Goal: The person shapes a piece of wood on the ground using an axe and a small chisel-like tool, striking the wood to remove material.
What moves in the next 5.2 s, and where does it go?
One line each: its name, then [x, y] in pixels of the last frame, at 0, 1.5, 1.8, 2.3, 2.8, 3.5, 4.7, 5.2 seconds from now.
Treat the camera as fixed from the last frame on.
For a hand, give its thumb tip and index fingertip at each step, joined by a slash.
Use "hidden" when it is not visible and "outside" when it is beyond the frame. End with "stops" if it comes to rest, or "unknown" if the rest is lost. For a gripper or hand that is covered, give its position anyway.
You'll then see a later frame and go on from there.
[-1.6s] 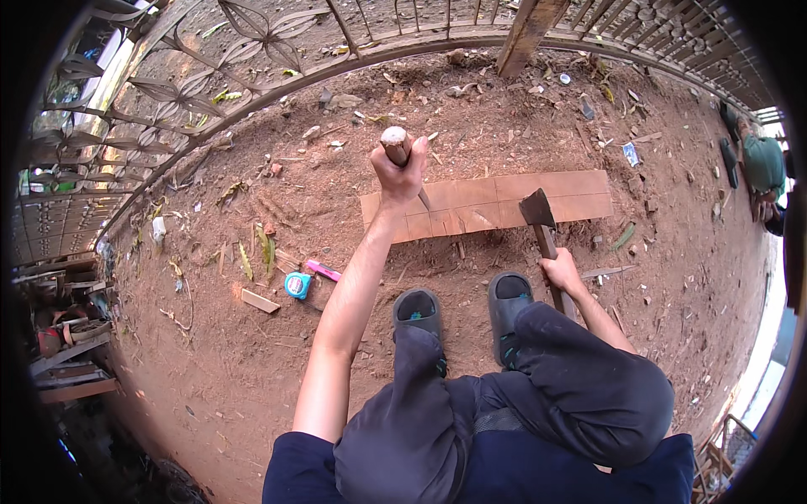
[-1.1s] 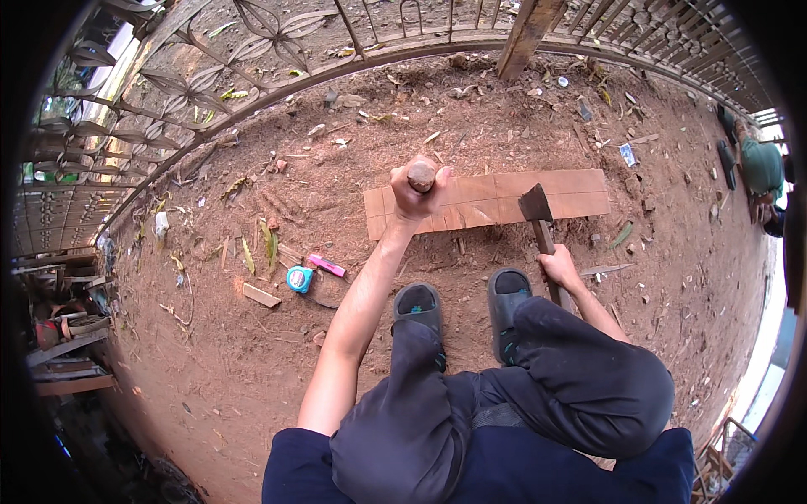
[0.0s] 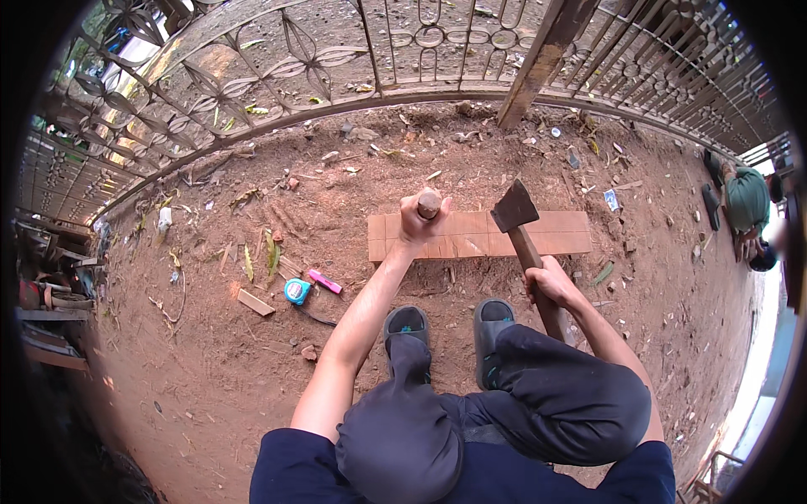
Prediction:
wooden-handled chisel: [427, 210] [400, 192] [396, 198] [397, 212] [392, 217] [393, 218] [419, 213] [422, 207]
axe: [528, 255] [528, 275] [527, 279] [526, 279] [528, 279] [528, 280] [527, 279] [532, 244]
left hand: [447, 200]/[438, 207] [409, 164]/[401, 172] [400, 178]/[393, 186] [404, 195]/[397, 202] [396, 201]/[388, 209] [392, 204]/[386, 211] [439, 199]/[433, 209] [441, 196]/[435, 204]
right hand: [529, 276]/[532, 282] [533, 287]/[534, 293] [528, 292]/[531, 296] [527, 290]/[529, 294] [529, 290]/[530, 294] [529, 291]/[530, 294] [527, 289]/[532, 294] [540, 265]/[542, 267]

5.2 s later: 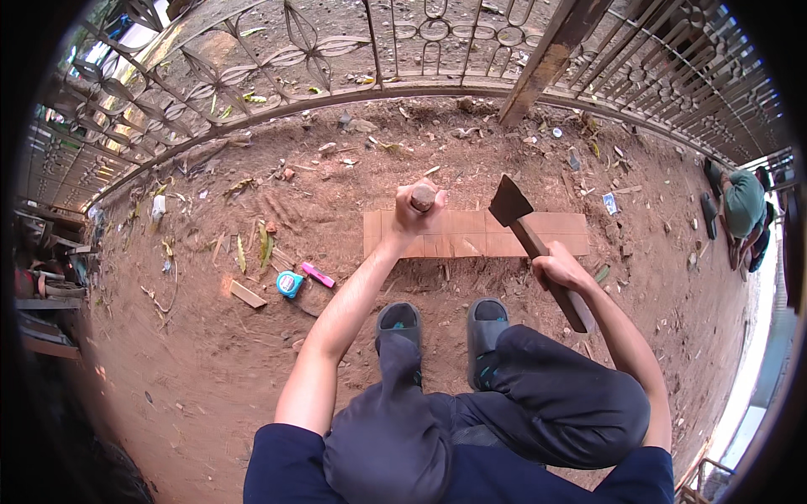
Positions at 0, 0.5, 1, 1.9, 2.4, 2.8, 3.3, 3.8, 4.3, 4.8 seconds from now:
wooden-handled chisel: [422, 203] [426, 203] [435, 202] [426, 199] [423, 199] [428, 198] [423, 202] [409, 181] [382, 179] [392, 202]
axe: [532, 246] [626, 97] [514, 148] [613, 55] [598, 94] [488, 231] [477, 227] [518, 283] stops
left hand: [443, 192]/[436, 201] [445, 194]/[439, 202] [456, 197]/[448, 198] [446, 190]/[439, 200] [443, 191]/[435, 202] [448, 193]/[443, 197] [442, 192]/[437, 200] [421, 158]/[415, 168] [390, 157]/[383, 168] [398, 185]/[392, 196]
right hand: [539, 267]/[541, 269] [590, 211]/[571, 186] [534, 213]/[535, 219] [575, 147]/[564, 149] [590, 158]/[571, 143] [506, 259]/[511, 263] [495, 248]/[493, 247] [517, 298]/[517, 299] [515, 302]/[516, 306] [515, 303]/[514, 308]

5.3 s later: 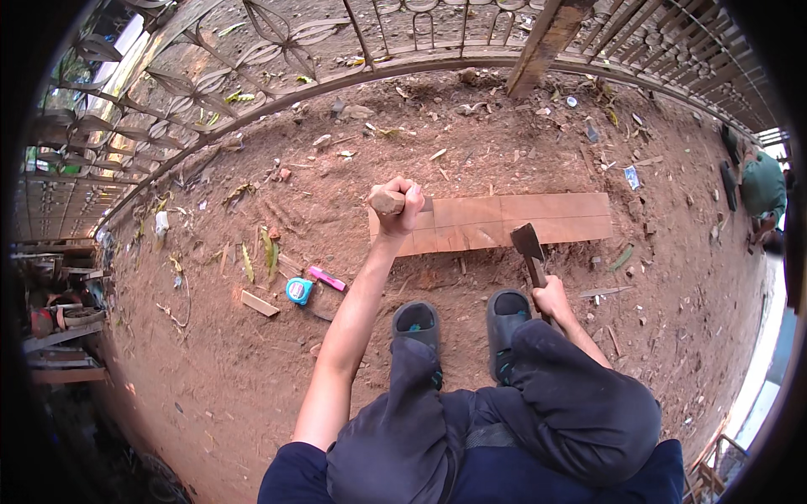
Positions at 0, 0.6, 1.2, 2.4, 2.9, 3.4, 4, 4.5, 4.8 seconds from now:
wooden-handled chisel: [400, 203] [418, 185] [428, 178] [427, 180] [398, 169] [399, 210] [408, 226] [412, 226] [342, 254]
axe: [536, 272] [534, 271] [653, 107] [532, 230] [537, 264] [546, 234] stops
left hand: [414, 184]/[407, 200] [438, 170]/[432, 186] [450, 168]/[440, 183] [444, 170]/[434, 185] [406, 142]/[398, 150] [405, 188]/[403, 205] [426, 201]/[422, 217] [430, 204]/[424, 219] [335, 233]/[334, 249]
right hand: [537, 290]/[536, 295] [536, 288]/[536, 293] [638, 183]/[617, 159] [536, 258]/[540, 259] [539, 279]/[538, 281] [550, 253]/[566, 238] [570, 361]/[573, 365] [566, 362]/[569, 365] [569, 312]/[575, 315]

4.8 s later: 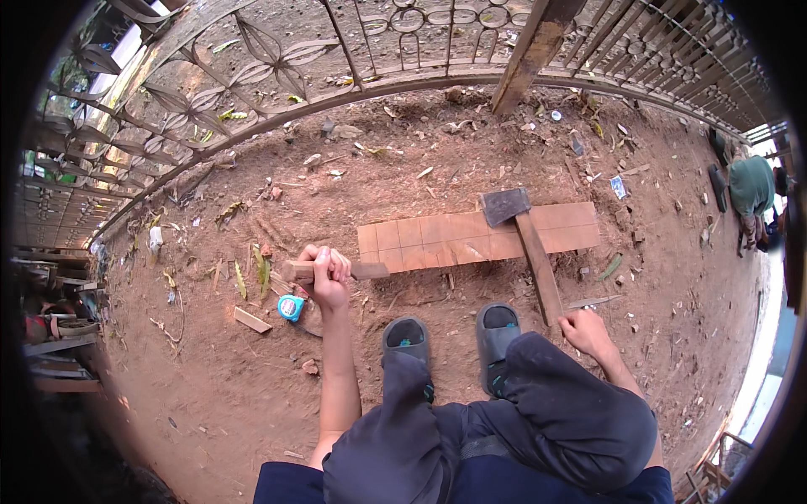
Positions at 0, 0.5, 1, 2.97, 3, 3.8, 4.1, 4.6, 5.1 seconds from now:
wooden-handled chisel: [335, 270] [353, 314] [417, 307] [448, 331] [448, 331] [448, 331] [448, 331] [448, 331] [464, 329]
axe: [535, 251] [535, 251] [535, 251] [542, 247] [544, 249] [551, 267] [546, 280] [539, 282] [539, 282]
marked wooden plank: [479, 237] [479, 237] [479, 237] [479, 233] [480, 233] [480, 197] stops
left hand: [328, 249]/[328, 264] [359, 288]/[352, 308] [442, 334]/[435, 322] [409, 263]/[412, 219] [409, 262]/[412, 218] [410, 201]/[410, 182] [405, 193]/[408, 181] [450, 374]/[448, 372] [466, 367]/[485, 361]
right hand: [560, 323]/[567, 327] [528, 278]/[552, 250] [527, 274]/[550, 250] [544, 274]/[556, 250] [545, 278]/[556, 254] [548, 305]/[559, 279] [543, 313]/[559, 292] [532, 313]/[553, 295] [531, 314]/[552, 297]

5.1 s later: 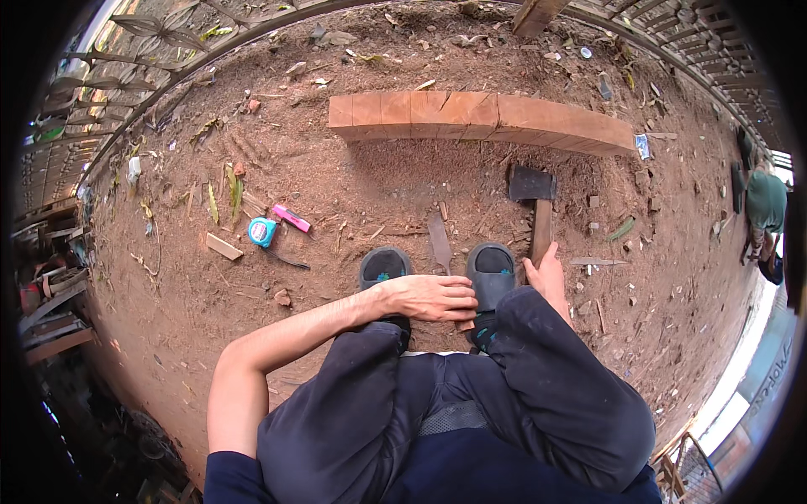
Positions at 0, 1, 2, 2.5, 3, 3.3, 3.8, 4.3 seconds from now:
wooden-handled chisel: [449, 268] [377, 174] [392, 126] [417, 192] [390, 151] [389, 147] [395, 149] [401, 110]
left hand: [447, 314]/[469, 310] [388, 146]/[375, 161] [397, 124]/[399, 132] [455, 226]/[432, 207] [406, 172]/[404, 164] [400, 166]/[401, 158] [416, 171]/[411, 161] [434, 127]/[424, 130]

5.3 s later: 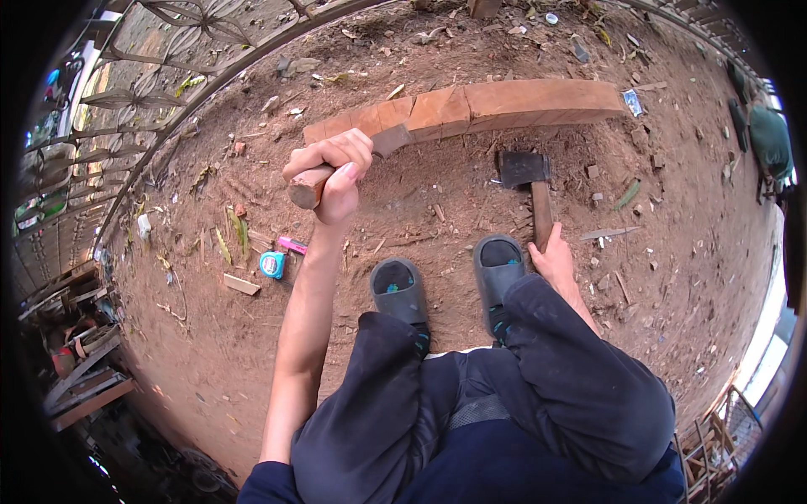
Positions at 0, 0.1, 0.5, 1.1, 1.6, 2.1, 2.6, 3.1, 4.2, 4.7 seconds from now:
wooden-handled chisel: [349, 164] [351, 162] [373, 155] [364, 167] [369, 168] [378, 171] [377, 129] [411, 87] [324, 183] [332, 177]
axe: [542, 209] [542, 209] [542, 209] [542, 209] [542, 209] [542, 209] [563, 212] [598, 179] [572, 220] [569, 212]
left hand: [356, 166]/[346, 174] [358, 164]/[348, 173] [403, 163]/[383, 168] [381, 173]/[368, 177] [388, 179]/[374, 180] [405, 183]/[389, 185] [414, 108]/[408, 128] [439, 78]/[432, 93] [355, 143]/[351, 118] [342, 143]/[343, 141]
right hand: [532, 245]/[555, 225] [532, 245]/[555, 225] [532, 244]/[554, 225] [532, 245]/[554, 226] [531, 245]/[554, 227] [532, 245]/[556, 225] [562, 240]/[568, 223] [606, 297]/[575, 225] [584, 254]/[596, 228] [582, 208]/[589, 185]

